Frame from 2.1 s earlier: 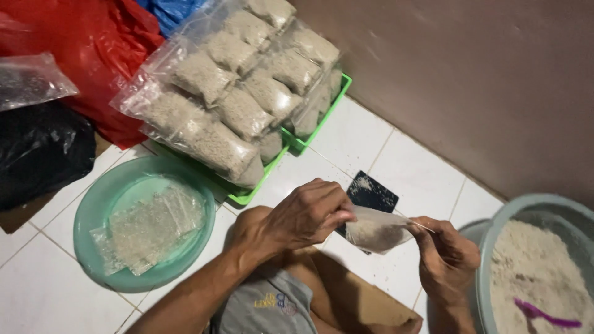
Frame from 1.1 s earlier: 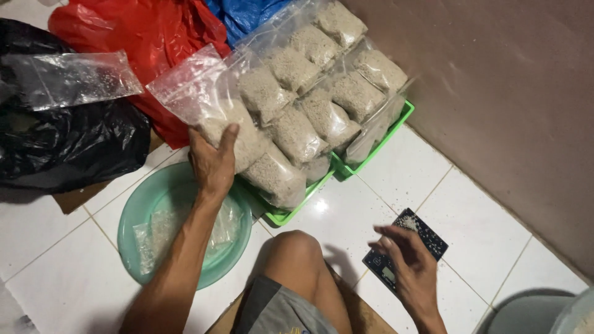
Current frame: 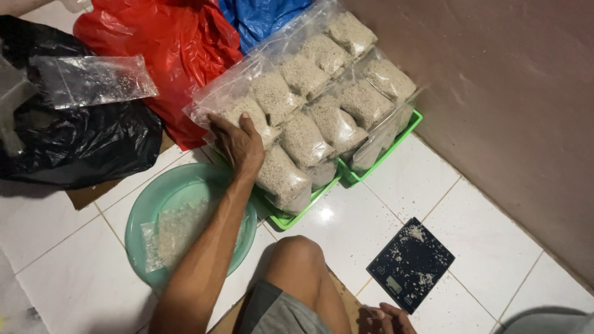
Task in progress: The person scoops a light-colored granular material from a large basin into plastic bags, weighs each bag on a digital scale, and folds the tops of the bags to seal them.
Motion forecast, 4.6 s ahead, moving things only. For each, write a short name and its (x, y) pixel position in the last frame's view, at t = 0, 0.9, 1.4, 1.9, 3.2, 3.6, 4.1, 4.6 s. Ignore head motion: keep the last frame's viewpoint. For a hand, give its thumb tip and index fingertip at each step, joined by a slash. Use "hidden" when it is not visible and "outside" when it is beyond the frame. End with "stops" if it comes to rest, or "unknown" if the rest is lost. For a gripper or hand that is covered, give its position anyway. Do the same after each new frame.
filled clear plastic bag of granules: (233, 110) (238, 123) (238, 123) (238, 123) (238, 123) (238, 123) (238, 123) hidden
clear plastic zip bag: hidden (211, 226) (213, 222) (242, 222) outside outside outside outside
left hand: (243, 115)/(207, 115) (216, 252)/(204, 199) (213, 249)/(202, 194) (265, 269)/(239, 174) outside outside outside outside
right hand: (382, 312)/(379, 307) (381, 330)/(381, 333) (379, 333)/(380, 332) outside/(387, 333) outside outside outside outside

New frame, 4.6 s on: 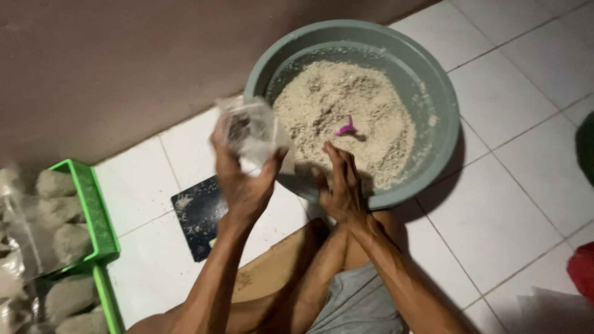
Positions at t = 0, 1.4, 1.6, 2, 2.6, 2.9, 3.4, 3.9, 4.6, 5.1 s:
clear plastic zip bag: (254, 135) (281, 128) (283, 130) (287, 132) (290, 129) (293, 131) (313, 127) (306, 127) stops
purple plastic scoop: (346, 128) (364, 126) (349, 128) (349, 95) (320, 110) (334, 103) (340, 91) (307, 116) (339, 101) (397, 164)
left hand: (284, 150)/(233, 114) (303, 134)/(263, 112) (304, 138)/(264, 115) (305, 142)/(265, 119) (306, 143)/(270, 115) (309, 146)/(273, 114) (321, 147)/(292, 112) (323, 148)/(288, 111) (320, 146)/(286, 114) (316, 142)/(279, 108)
right hand: (315, 174)/(325, 144) (351, 147)/(348, 141) (366, 138)/(363, 131) (369, 101)/(365, 108) (334, 120)/(330, 126) (352, 110)/(349, 108) (371, 95)/(366, 93) (335, 131)/(329, 126) (374, 108)/(374, 104) (415, 156)/(418, 158)

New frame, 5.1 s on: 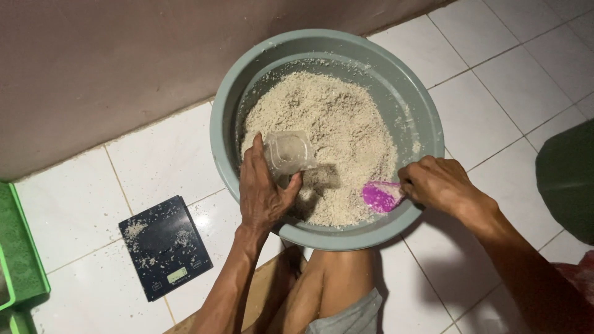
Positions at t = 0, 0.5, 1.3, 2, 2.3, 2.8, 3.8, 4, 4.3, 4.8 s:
purple plastic scoop: (384, 196) (343, 198) (311, 141) (324, 139) (364, 129) (337, 179) (337, 127) (305, 140) (285, 146) (356, 128)
left hand: (298, 173)/(257, 133) (297, 172)/(255, 131) (303, 176)/(268, 135) (302, 176)/(271, 139) (302, 173)/(267, 139) (293, 170)/(256, 137) (302, 173)/(265, 140) (301, 176)/(266, 141) (304, 178)/(256, 135) (301, 180)/(268, 141)
right hand: (404, 190)/(406, 190) (359, 202)/(358, 205) (339, 140)/(331, 135) (361, 145)/(361, 145) (396, 140)/(397, 135) (356, 186)/(354, 188) (371, 130)/(371, 129) (334, 153)/(328, 146) (308, 162)/(309, 157) (394, 139)/(393, 136)

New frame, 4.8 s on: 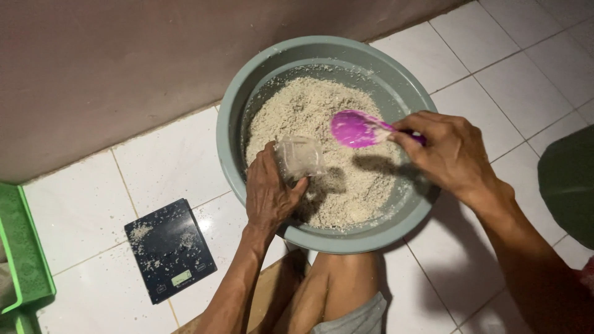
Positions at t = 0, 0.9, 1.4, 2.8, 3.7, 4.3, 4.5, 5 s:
purple plastic scoop: (359, 129) (348, 183) (363, 141) (363, 202) (363, 171) (314, 145) (292, 151) (353, 135)
right hand: (397, 140)/(396, 137) (365, 189)/(363, 192) (401, 148)/(397, 142) (386, 199)/(390, 208) (391, 174)/(387, 175) (344, 153)/(347, 157) (324, 165)/(321, 165) (388, 151)/(388, 147)

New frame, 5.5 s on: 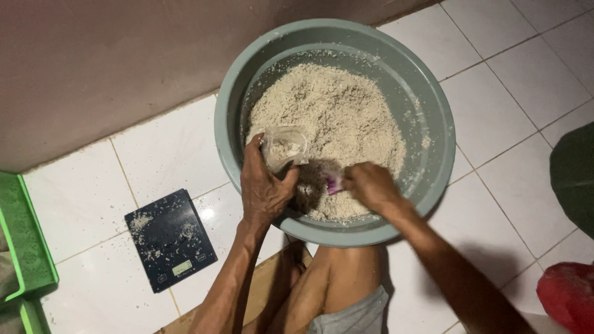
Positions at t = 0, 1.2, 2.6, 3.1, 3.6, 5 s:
clear plastic zip bag: (284, 148) (290, 149) (289, 148) (290, 149) (330, 147) (330, 158)
purple plastic scoop: (334, 185) (290, 136) (360, 164) stops
left hand: (294, 164)/(262, 134) (298, 167)/(267, 133) (300, 165)/(268, 132) (320, 173)/(261, 121) (357, 197)/(294, 130) (292, 143)/(276, 113)
right hand: (350, 189)/(347, 189) (328, 144)/(332, 143) (339, 154)/(331, 139) (298, 141)/(308, 145) (338, 116)/(349, 127) (337, 145)/(348, 151)

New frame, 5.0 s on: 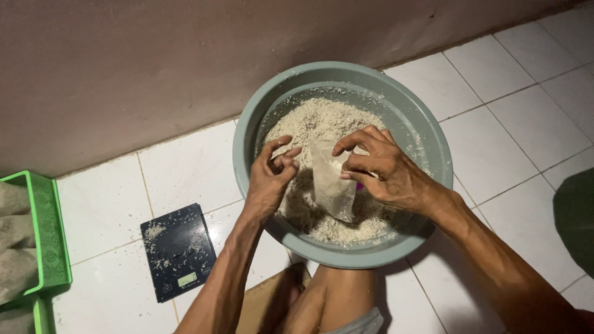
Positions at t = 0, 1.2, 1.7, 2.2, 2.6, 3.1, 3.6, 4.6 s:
clear plastic zip bag: (332, 181) (334, 177) (336, 177) (336, 170) (338, 172) (331, 172) (336, 166) (333, 177)
left hand: (300, 167)/(288, 140) (345, 208)/(349, 202) (361, 200)/(350, 184) (377, 206)/(372, 196) (350, 219)/(304, 169) (351, 202)/(316, 161) (340, 209)/(317, 173) (296, 173)/(283, 138)
right hand: (339, 170)/(348, 176) (357, 156)/(364, 169) (361, 155)/(366, 165) (359, 146)/(367, 156) (356, 158)/(368, 168) (352, 178)/(360, 184) (354, 158)/(360, 164) (346, 168)/(353, 169)

